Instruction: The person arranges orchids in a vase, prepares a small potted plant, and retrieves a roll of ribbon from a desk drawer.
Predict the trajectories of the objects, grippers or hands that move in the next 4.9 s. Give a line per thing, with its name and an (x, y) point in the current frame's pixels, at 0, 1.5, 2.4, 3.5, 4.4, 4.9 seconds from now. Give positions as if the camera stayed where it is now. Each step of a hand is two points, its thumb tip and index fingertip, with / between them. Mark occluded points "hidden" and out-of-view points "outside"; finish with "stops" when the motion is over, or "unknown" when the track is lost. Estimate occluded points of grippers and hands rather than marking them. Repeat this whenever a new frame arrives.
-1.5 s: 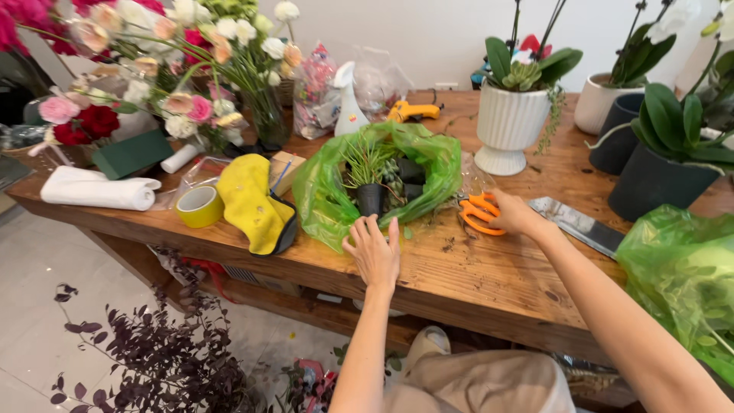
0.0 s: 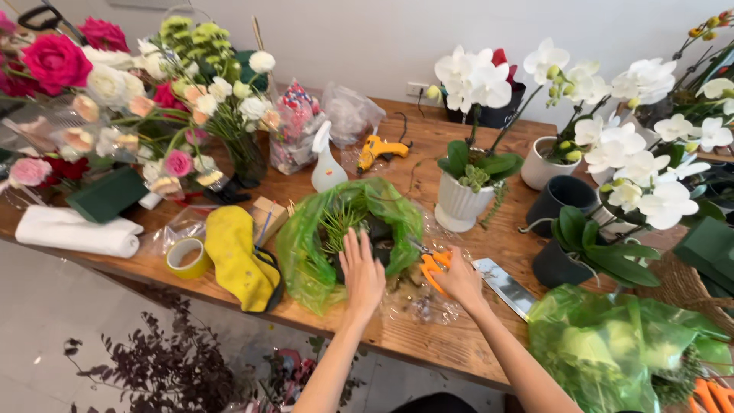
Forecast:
orange-handled scissors: (434, 267) (434, 313) (333, 327) hidden hidden hidden
left hand: (379, 265)/(364, 226) (465, 207)/(476, 197) (276, 292)/(278, 286) outside unknown
right hand: (425, 274)/(446, 244) (426, 317)/(447, 287) (321, 327)/(320, 302) outside unknown

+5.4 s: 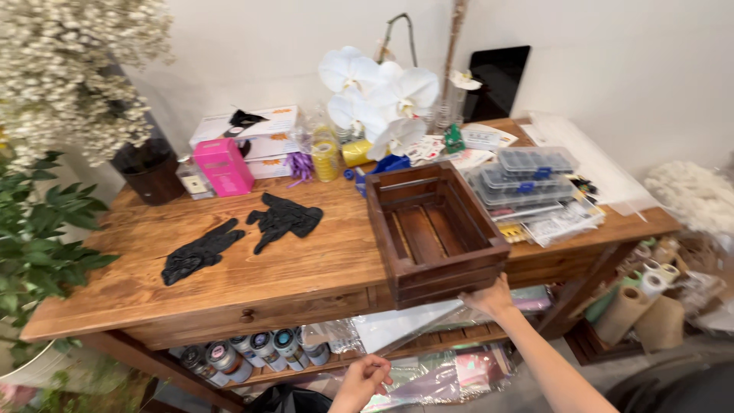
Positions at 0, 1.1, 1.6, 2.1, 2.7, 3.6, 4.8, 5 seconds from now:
wooden desk drawer: (522, 273) (537, 341) (539, 350) (541, 354) (538, 358) (549, 358) stops
spool of white cord: hidden (480, 323) (480, 323) (497, 338) (516, 344) stops
left hand: (392, 368)/(395, 369) (427, 347)/(431, 339) (455, 360)/(460, 353) (503, 325)/(499, 316) (521, 316)/(504, 312) (411, 326)/(401, 313) (409, 319)/(416, 308) (418, 322)/(417, 306)
right hand: (457, 292)/(463, 286) (506, 392)/(518, 381) (501, 393)/(520, 398) (501, 396)/(517, 399) (497, 399)/(508, 396) (456, 340)/(448, 329) (420, 348)/(426, 341) (432, 343)/(440, 342)

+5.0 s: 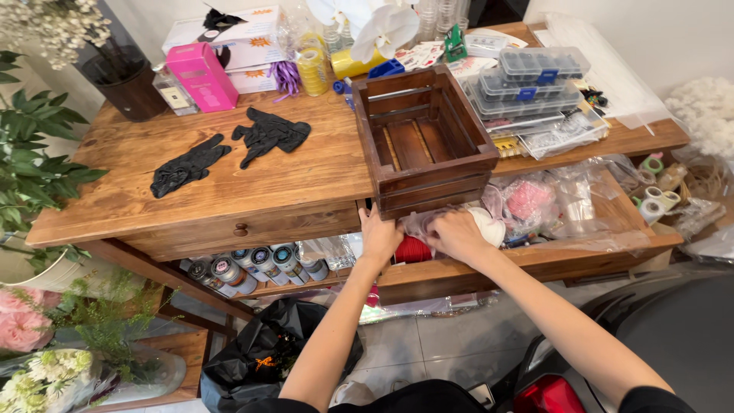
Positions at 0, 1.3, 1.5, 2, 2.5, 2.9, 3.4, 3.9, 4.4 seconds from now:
white spool of pearl string: hidden hidden hidden hidden hidden hidden (409, 237) (393, 242) (386, 248)
sheer pink ribbon bundle: (419, 224) (422, 218) (420, 221) (420, 221) (438, 233) (441, 241) (445, 239) stops
left hand: (405, 223)/(405, 208) (413, 204)/(413, 188) (413, 209)/(412, 190) (425, 227)/(418, 216) (431, 224)/(405, 193) (419, 220)/(404, 204) (413, 235)/(404, 213) (377, 249)/(377, 226) (367, 254)/(364, 229)
right hand: (418, 244)/(426, 243) (425, 228)/(442, 228) (423, 225)/(444, 228) (427, 230)/(436, 231) (427, 217)/(443, 224) (424, 219)/(423, 216) (431, 233)/(437, 222) (434, 232)/(436, 219) (446, 207)/(445, 234)

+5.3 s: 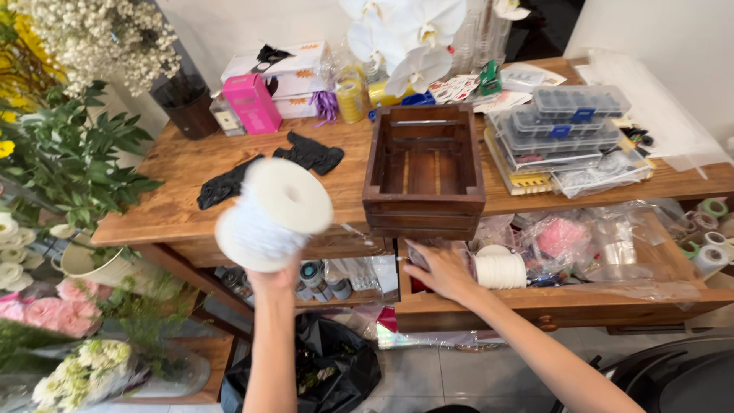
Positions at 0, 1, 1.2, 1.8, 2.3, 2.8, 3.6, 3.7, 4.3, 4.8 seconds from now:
wooden desk drawer: (562, 298) (562, 298) (562, 298) (562, 298) (544, 307) (472, 242) hidden hidden hidden hidden
white spool of pearl string: (273, 215) (309, 315) (300, 341) (168, 334) (247, 310) (228, 334) outside outside hidden hidden
sheer pink ribbon bundle: (442, 252) (445, 271) (445, 271) (445, 271) (445, 271) hidden hidden hidden hidden hidden
left hand: (231, 240)/(235, 199) (292, 295)/(308, 274) (300, 315)/(336, 291) (137, 327)/(134, 299) (217, 311)/(235, 290) (204, 349)/(213, 323) outside outside unknown
right hand: (407, 277)/(408, 252) (348, 211)/(328, 218) (346, 224)/(322, 236) (373, 285)/(377, 306) (401, 369)/(411, 368) (386, 265)/(387, 267) outside outside unknown

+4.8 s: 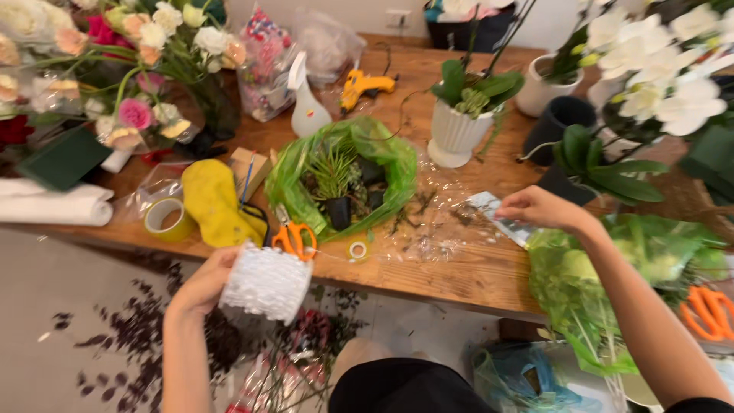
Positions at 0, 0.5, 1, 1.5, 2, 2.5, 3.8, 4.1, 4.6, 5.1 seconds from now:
orange-handled scissors: (292, 236) (292, 236) (292, 236) (289, 259) (436, 280) (405, 313) (516, 284) (512, 282) (528, 317) (528, 317)
white spool of pearl string: (266, 282) (312, 308) (340, 386) (338, 399) (363, 393) (389, 394) (357, 388) stops
cut strand of pearl string: hidden hidden hidden hidden hidden hidden (454, 246) (462, 209) (516, 146) (513, 148)
left hand: (264, 274)/(273, 267) (297, 301)/(301, 288) (330, 336)/(323, 317) (335, 339)/(329, 322) (338, 275)/(333, 257) (361, 250)/(355, 233) (464, 248)/(455, 243) (485, 171)/(487, 173) (560, 116)/(560, 106) (577, 100)/(571, 93)
right hand: (494, 219)/(494, 228) (514, 226)/(512, 216) (312, 268)/(307, 257) (275, 285)/(289, 240) (419, 285)/(416, 282) (425, 285)/(381, 309) (509, 270)/(528, 274) (503, 269)/(525, 263) (538, 136)/(554, 99) (531, 112)/(530, 120)

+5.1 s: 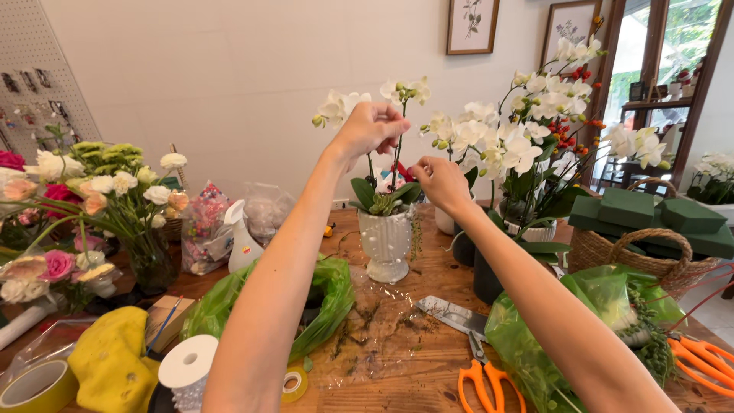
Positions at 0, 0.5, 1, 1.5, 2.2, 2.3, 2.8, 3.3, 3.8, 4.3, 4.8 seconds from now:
cut strand of pearl string: (396, 189) (405, 193) (384, 192) (345, 173) (416, 206) (422, 198) (420, 170) (405, 58) (403, 104) (404, 131) (411, 124)
left hand: (414, 128)/(410, 127) (356, 170)/(353, 172) (318, 131)/(301, 148) (248, 150)/(233, 164) (384, 237)/(380, 220) (412, 222)/(415, 207) (383, 176)/(391, 184) (369, 57)/(375, 58) (393, 86)/(399, 91) (402, 102)/(409, 109) (412, 106)/(418, 111)
right hand: (399, 161)/(406, 173) (449, 174)/(451, 185) (441, 203)/(437, 203) (475, 206)/(475, 223) (440, 142)/(415, 139) (431, 145)/(407, 135) (497, 114)/(482, 100) (472, 84)/(455, 70) (470, 74)/(455, 55) (457, 115)/(439, 102) (446, 103)/(423, 86)

